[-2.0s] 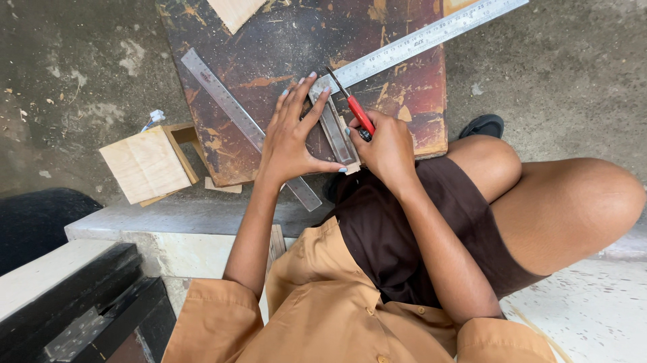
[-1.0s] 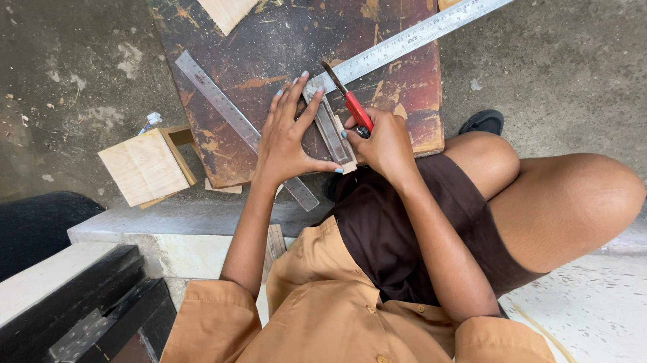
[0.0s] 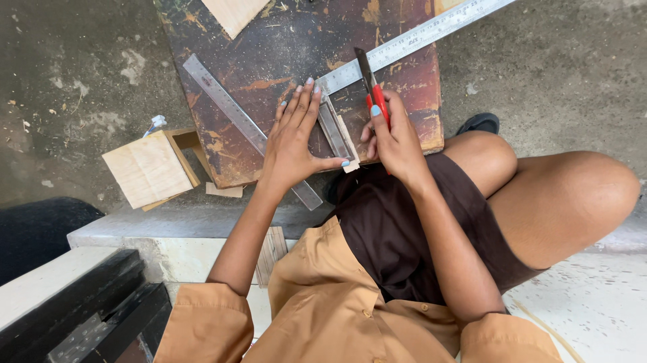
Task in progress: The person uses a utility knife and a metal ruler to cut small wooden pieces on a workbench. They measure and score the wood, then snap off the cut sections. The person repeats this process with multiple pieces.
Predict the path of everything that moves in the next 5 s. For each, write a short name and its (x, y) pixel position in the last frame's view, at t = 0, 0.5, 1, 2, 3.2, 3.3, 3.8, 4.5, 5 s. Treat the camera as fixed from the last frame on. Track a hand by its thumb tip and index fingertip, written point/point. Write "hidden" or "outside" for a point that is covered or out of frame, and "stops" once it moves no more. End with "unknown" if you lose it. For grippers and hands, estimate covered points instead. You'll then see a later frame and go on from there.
red utility knife: (376, 99) (367, 148) (369, 148) (367, 149) (368, 151) (368, 151) (397, 149) (366, 162) (359, 160)
right hand: (378, 110)/(370, 97) (358, 157)/(360, 147) (356, 159)/(355, 145) (355, 158)/(353, 148) (355, 160)/(352, 146) (355, 159)/(352, 146) (389, 167)/(410, 124) (362, 172)/(364, 154) (359, 185)/(362, 162)

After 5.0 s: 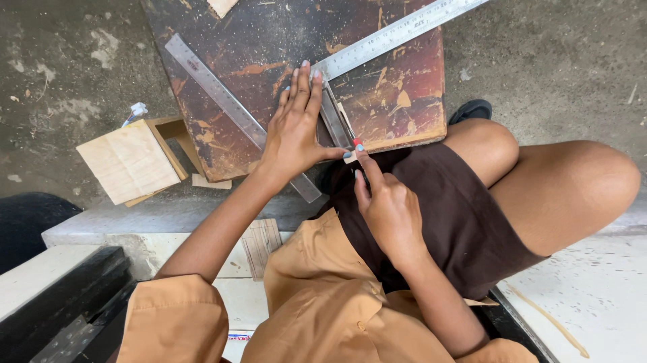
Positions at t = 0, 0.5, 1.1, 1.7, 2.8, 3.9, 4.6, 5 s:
red utility knife: (360, 151) (365, 162) (366, 161) (368, 162) (371, 140) (375, 198) (374, 193) (369, 189)
small notched wood strip: (344, 126) (344, 126) (344, 126) (344, 126) (336, 126) (356, 140) (359, 139) (353, 133)
left hand: (346, 156)/(315, 72) (348, 155)/(316, 73) (347, 159)/(318, 76) (344, 159)/(319, 75) (315, 129)/(289, 51) (351, 149)/(356, 166) (353, 146)/(359, 169) (347, 141)/(357, 165)
right hand: (359, 177)/(362, 153) (367, 190)/(369, 164) (367, 188)/(363, 167) (366, 183)/(364, 164) (352, 156)/(373, 143) (383, 213)/(364, 203) (375, 203)/(361, 206) (370, 196)/(354, 207)

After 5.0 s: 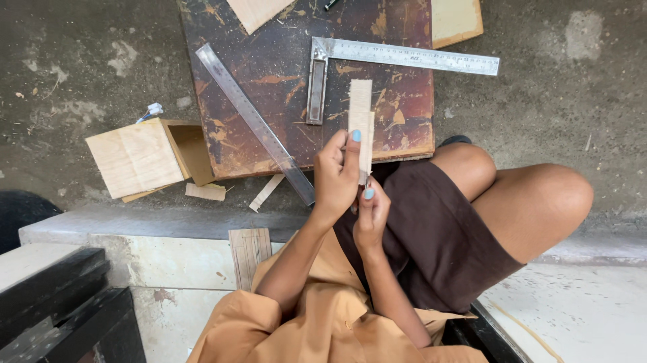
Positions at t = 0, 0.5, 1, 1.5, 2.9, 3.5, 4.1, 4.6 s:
red utility knife: (368, 186) (375, 184) (374, 196) (394, 173) (379, 125) (368, 118) (368, 117) (380, 110)
small notched wood strip: (361, 126) (371, 121) (380, 112) (371, 100) (355, 113) (351, 120) (325, 128) (325, 128)
left hand: (353, 136)/(360, 159) (363, 137)/(368, 158) (368, 125)/(362, 145) (354, 116)/(359, 138) (323, 107)/(302, 90) (339, 115)/(321, 107) (335, 120)/(324, 107) (327, 118)/(319, 103)
right hand: (369, 190)/(352, 203) (380, 182)/(358, 194) (386, 172)/(369, 201) (383, 156)/(374, 150) (356, 125)/(361, 126) (355, 120)/(358, 121) (353, 120)/(352, 117) (357, 118)/(357, 111)

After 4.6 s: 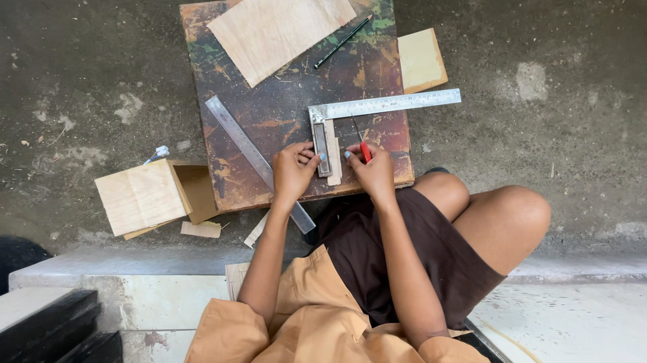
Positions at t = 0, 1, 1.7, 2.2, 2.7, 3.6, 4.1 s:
red utility knife: (365, 150) (363, 180) (351, 139) (342, 131) (342, 132) (338, 123) (358, 178)
metal try square: (364, 107) (283, 143) (319, 152) (313, 150) (313, 151) (320, 137) (317, 137)
small notched wood strip: (334, 153) (334, 153) (334, 153) (334, 153) (334, 153) (315, 150) (321, 138)
straight metal ruler: (259, 163) (259, 163) (259, 163) (275, 151) (273, 145) (260, 147) (260, 147)
left hand: (320, 158)/(312, 146) (322, 217)/(308, 208) (335, 222)/(320, 211) (308, 221)/(295, 212) (264, 219)/(262, 189) (320, 174)/(308, 159) (311, 165)/(308, 158)
right hand: (346, 157)/(346, 152) (346, 178)/(348, 175) (332, 151)/(339, 138) (327, 144)/(333, 143) (330, 143)/(338, 139) (327, 137)/(330, 129) (345, 176)/(350, 186)

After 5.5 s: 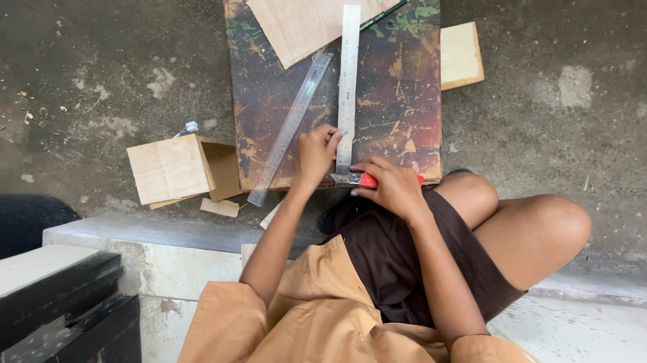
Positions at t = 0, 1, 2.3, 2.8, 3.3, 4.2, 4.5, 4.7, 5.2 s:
red utility knife: (372, 180) (366, 183) (367, 185) (365, 186) (366, 186) (366, 186) (365, 185) (366, 184) (393, 150)
dark green pencil: (379, 17) (378, 17) (267, 28) (254, 81) stops
left hand: (340, 133)/(340, 133) (366, 36)/(357, 12) (260, 57)/(255, 52) (328, 128)/(326, 87) (343, 145)/(346, 101) (343, 145)/(345, 102) (343, 144)/(344, 101) stops
right hand: (356, 195)/(353, 168) (360, 192)/(349, 172) (361, 195)/(354, 175) (361, 195)/(353, 176) (362, 195)/(354, 175) (360, 195)/(353, 176) (359, 194)/(352, 176) (358, 193)/(352, 175) (388, 149)/(385, 137)

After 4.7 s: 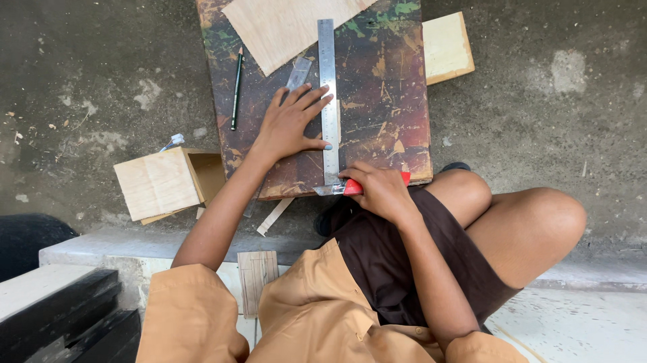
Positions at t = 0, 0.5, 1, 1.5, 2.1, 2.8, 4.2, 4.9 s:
red utility knife: (358, 186) (382, 150) (346, 141) (339, 138) (339, 149) (341, 154) (344, 162) (346, 166)
metal try square: (330, 129) (331, 125) (328, 125) (333, 120) (334, 119) (335, 128) (331, 116) (330, 115)
left hand: (330, 147)/(330, 99) (329, 148)/(331, 97) (327, 149)/(327, 94) (331, 145)/(334, 92) (331, 149)/(332, 91) (331, 155)/(335, 99) (327, 177)/(336, 104) (335, 179)/(332, 105)
right hand: (350, 196)/(343, 177) (378, 149)/(374, 137) (343, 142)/(342, 116) (334, 138)/(333, 115) (336, 153)/(334, 133) (340, 166)/(340, 145) stops

